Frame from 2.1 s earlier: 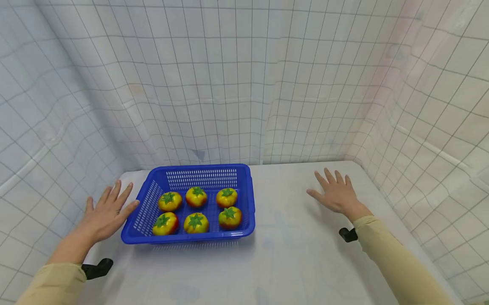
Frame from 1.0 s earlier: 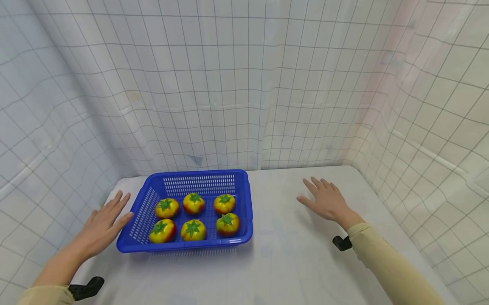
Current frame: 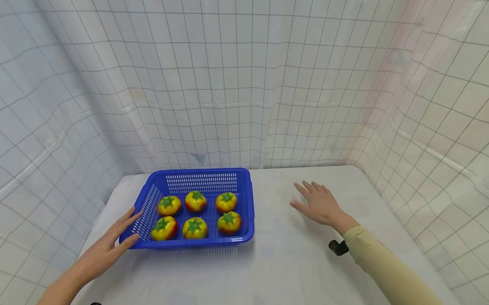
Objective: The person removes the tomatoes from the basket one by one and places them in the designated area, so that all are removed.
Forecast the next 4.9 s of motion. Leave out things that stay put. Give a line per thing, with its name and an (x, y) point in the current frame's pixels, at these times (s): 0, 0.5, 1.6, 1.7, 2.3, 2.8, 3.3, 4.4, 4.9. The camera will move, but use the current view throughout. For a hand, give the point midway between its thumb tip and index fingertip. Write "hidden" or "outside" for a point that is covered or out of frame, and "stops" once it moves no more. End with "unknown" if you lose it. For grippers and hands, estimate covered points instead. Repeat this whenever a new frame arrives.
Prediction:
left hand: (133, 222) (124, 241) stops

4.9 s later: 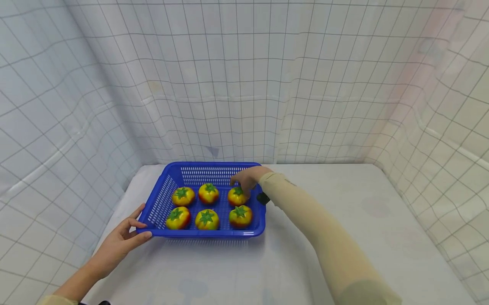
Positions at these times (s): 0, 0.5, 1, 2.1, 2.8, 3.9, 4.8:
yellow-red tomato: (238, 197) (238, 197) (237, 198) (239, 180) (272, 175) (304, 186) (310, 193)
right hand: (231, 192) (231, 194) (230, 197) (233, 179) (265, 173) (298, 185) (303, 191)

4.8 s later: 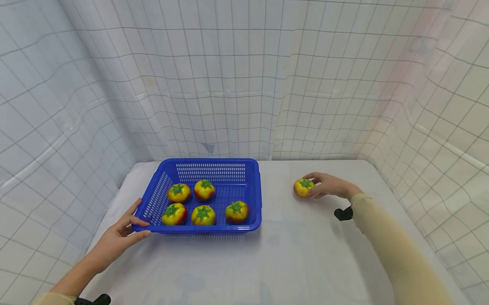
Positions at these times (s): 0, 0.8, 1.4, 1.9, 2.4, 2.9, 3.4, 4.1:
right hand: (297, 187) (295, 190) (294, 190) (299, 186) (297, 167) (274, 168) (246, 172) (206, 176)

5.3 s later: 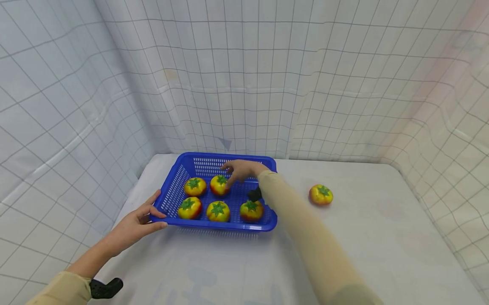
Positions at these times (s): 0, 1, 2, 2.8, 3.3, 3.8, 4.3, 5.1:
yellow-red tomato: (220, 186) (219, 186) (220, 185) (236, 171) (264, 164) (291, 165) (316, 169) (343, 182)
right hand: (215, 179) (213, 183) (211, 184) (228, 170) (257, 164) (283, 164) (308, 167) (336, 180)

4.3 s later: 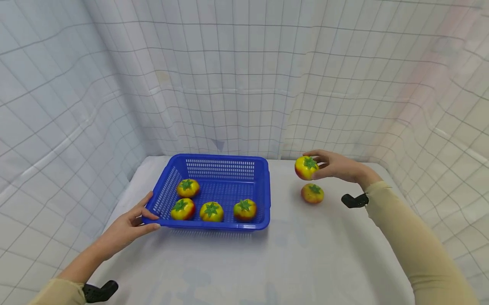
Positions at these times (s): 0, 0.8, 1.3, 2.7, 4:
yellow-red tomato: (306, 168) (333, 180) (341, 186) (341, 196) (341, 196)
right hand: (299, 167) (326, 179) (333, 185) (334, 195) (334, 194)

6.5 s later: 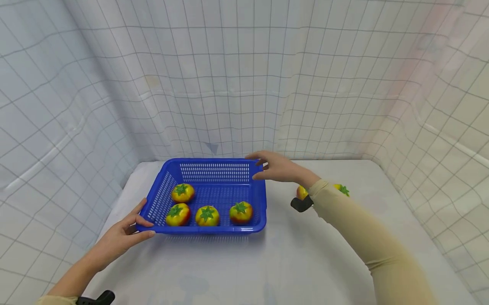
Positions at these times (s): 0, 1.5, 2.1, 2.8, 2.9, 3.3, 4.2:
right hand: (242, 168) (188, 180) (179, 187) (178, 190) stops

